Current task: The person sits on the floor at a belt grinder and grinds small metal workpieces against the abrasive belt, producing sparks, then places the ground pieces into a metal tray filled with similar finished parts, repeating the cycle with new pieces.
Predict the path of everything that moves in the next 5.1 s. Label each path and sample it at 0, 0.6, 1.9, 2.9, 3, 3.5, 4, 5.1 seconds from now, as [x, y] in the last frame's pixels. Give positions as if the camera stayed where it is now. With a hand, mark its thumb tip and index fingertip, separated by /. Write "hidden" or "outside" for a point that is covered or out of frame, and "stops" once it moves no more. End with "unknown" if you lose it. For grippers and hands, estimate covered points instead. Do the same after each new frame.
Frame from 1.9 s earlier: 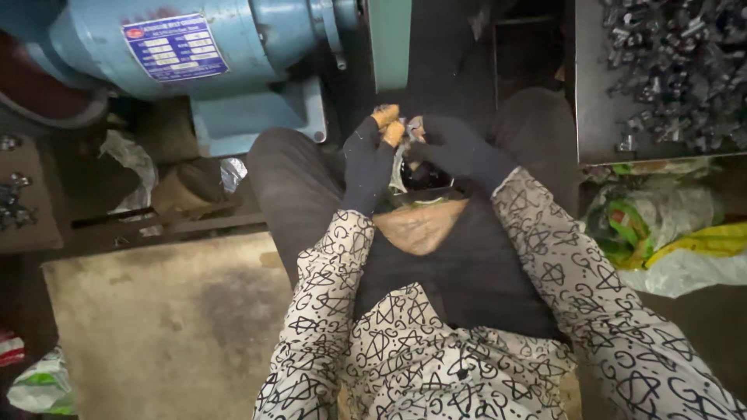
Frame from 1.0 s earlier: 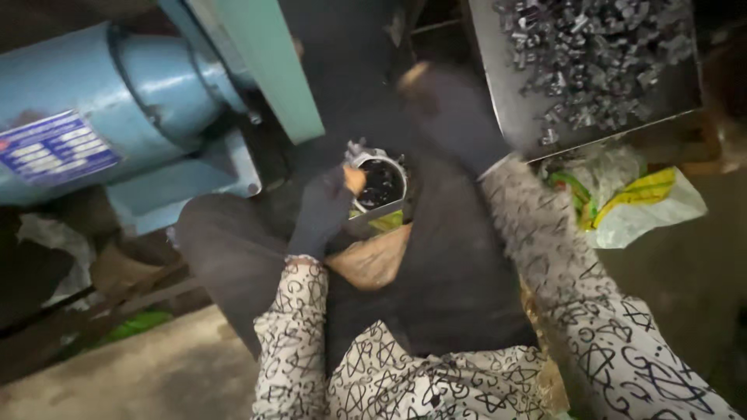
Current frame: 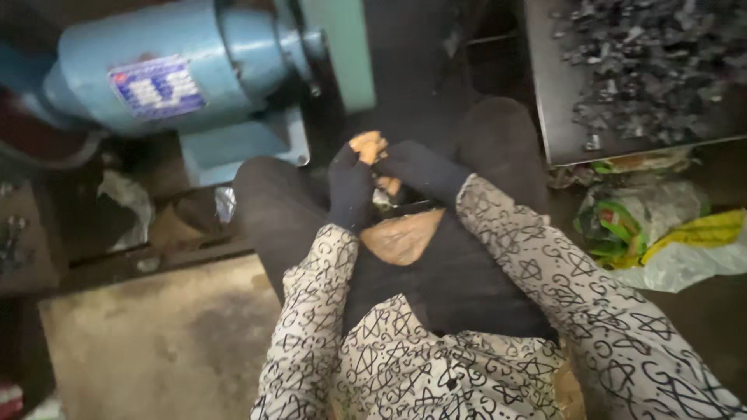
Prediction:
small metal workpiece: [383, 155] [372, 130] [369, 122] [368, 122] [372, 124] hidden hidden hidden
left hand: [370, 145]/[374, 136] [366, 136]/[369, 131] [360, 127]/[367, 127] [359, 129]/[359, 130] [368, 133]/[364, 141] [400, 190]/[399, 180] [409, 180]/[404, 173] [368, 139]/[374, 132]
right hand: [381, 166]/[381, 173] [375, 142]/[372, 144] [378, 120]/[386, 120] [376, 128]/[373, 135] [383, 128]/[377, 135] [531, 99]/[550, 87] [553, 101]/[568, 93] [380, 139]/[372, 140]

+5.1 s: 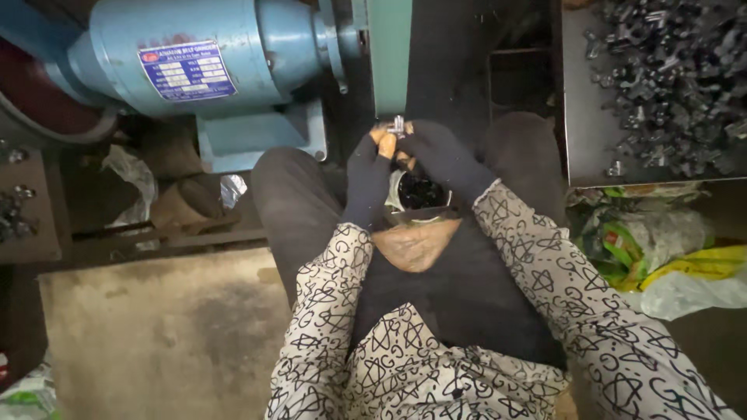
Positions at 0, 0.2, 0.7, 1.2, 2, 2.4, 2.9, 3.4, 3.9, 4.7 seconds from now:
small metal workpiece: hidden hidden hidden hidden hidden hidden hidden hidden [455, 105] [395, 124]
left hand: [391, 142]/[397, 135] [388, 135]/[386, 128] [400, 137]/[407, 142] [398, 145]/[405, 135] [398, 137]/[403, 133] [388, 144]/[384, 129] [398, 133]/[402, 128] [437, 199]/[428, 195] [416, 143]/[436, 156] [389, 137]/[393, 130]
right hand: [404, 143]/[395, 144] [399, 138]/[400, 144] [409, 134]/[403, 138] [410, 147]/[407, 147] [422, 137]/[416, 124] [408, 145]/[403, 151] [417, 127]/[414, 133] [586, 89]/[591, 84] [500, 87]/[483, 79] [399, 142]/[395, 148]

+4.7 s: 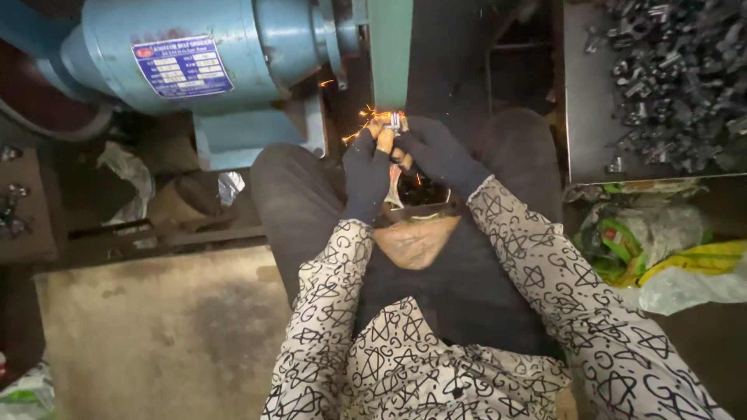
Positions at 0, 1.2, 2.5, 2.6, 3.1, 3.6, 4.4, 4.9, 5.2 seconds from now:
small metal workpiece: [394, 120] [398, 130] [397, 129] [393, 120] [407, 128] hidden hidden hidden hidden
small metal workpiece: hidden hidden hidden hidden hidden hidden [396, 136] [394, 127] [410, 119]
left hand: [388, 134]/[392, 126] [396, 140]/[402, 129] [385, 139]/[381, 126] [383, 129]/[387, 129] [396, 134]/[404, 137] [430, 176]/[424, 169] [384, 138]/[391, 132] [386, 143]/[382, 127] [398, 136]/[406, 133]
right hand: [399, 138]/[394, 144] [413, 138]/[410, 139] [406, 140]/[396, 141] [403, 132]/[395, 135] [425, 123]/[419, 121] [574, 43]/[596, 23] [396, 147]/[392, 154] [398, 145]/[400, 135] [410, 136]/[403, 135]

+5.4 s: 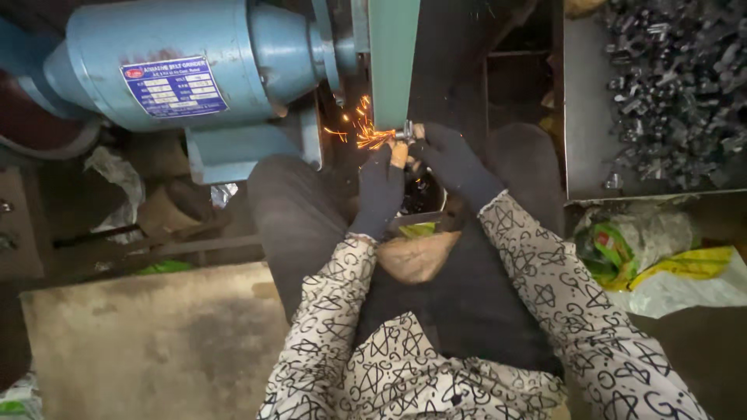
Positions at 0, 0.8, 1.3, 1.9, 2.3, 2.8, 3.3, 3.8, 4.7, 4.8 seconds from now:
small metal workpiece: [405, 132] [399, 136] [406, 159] [399, 137] [422, 149] hidden hidden hidden hidden hidden
small metal workpiece: hidden hidden hidden hidden hidden hidden [413, 156] [392, 135] [408, 139] [400, 141]
left hand: [401, 149]/[404, 144] [392, 142]/[396, 139] [394, 156]/[395, 145] [391, 145]/[391, 151] [409, 171]/[412, 162] [429, 194]/[420, 190] [396, 154]/[395, 139] [386, 149]/[390, 143] [401, 153]/[406, 139] [397, 154]/[403, 145]
right hand: [412, 144]/[405, 140] [409, 139]/[410, 141] [418, 172]/[407, 152] [409, 148]/[404, 150] [451, 141]/[455, 127] [586, 81]/[584, 83] [412, 168]/[411, 168] [399, 151]/[391, 148] [414, 149]/[404, 141] [414, 149]/[411, 144]

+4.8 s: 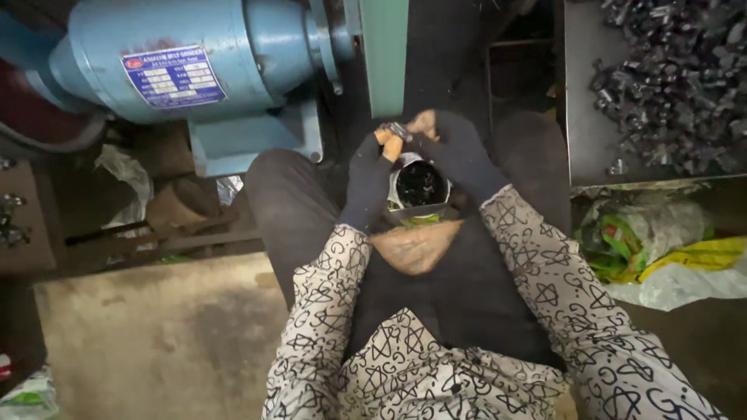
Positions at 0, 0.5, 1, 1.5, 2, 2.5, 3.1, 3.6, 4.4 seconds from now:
small metal workpiece: [398, 131] [393, 121] [407, 131] [397, 129] [410, 118] hidden hidden hidden hidden
left hand: [394, 144]/[401, 135] [383, 130]/[388, 129] [392, 137]/[403, 134] [387, 140]/[380, 128] [414, 149]/[394, 137] [437, 185]/[428, 169] [428, 185]/[420, 170] [431, 186]/[421, 174] [437, 153]/[447, 147]
right hand: [412, 139]/[409, 134] [405, 127]/[405, 127] [424, 139]/[416, 127] [404, 135]/[397, 141] [418, 126]/[411, 118] [582, 91]/[593, 84] [622, 72]/[676, 52] [583, 86]/[599, 69] [526, 122]/[554, 96]

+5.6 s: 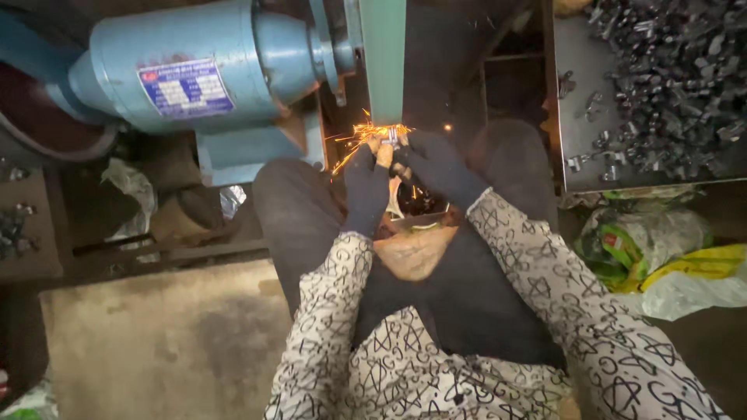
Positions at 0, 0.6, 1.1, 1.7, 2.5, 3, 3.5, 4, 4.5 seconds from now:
small metal workpiece: [566, 84] [566, 84] [566, 84] [566, 84] [566, 84] [566, 84] [566, 93] [405, 160] [392, 133]
left hand: [386, 148]/[389, 140] [398, 146]/[399, 142] [395, 148]/[400, 139] [392, 144]/[399, 142] [389, 152]/[382, 135] [389, 149]/[390, 135] [437, 201]/[424, 195] [394, 151]/[395, 139] [384, 150]/[388, 141]
right hand: [400, 147]/[396, 153] [407, 145]/[399, 149] [409, 152]/[411, 149] [408, 140]/[408, 144] [404, 148]/[400, 157] [414, 136]/[410, 138] [561, 97]/[569, 67] [419, 156]/[421, 163] [397, 152]/[385, 148]

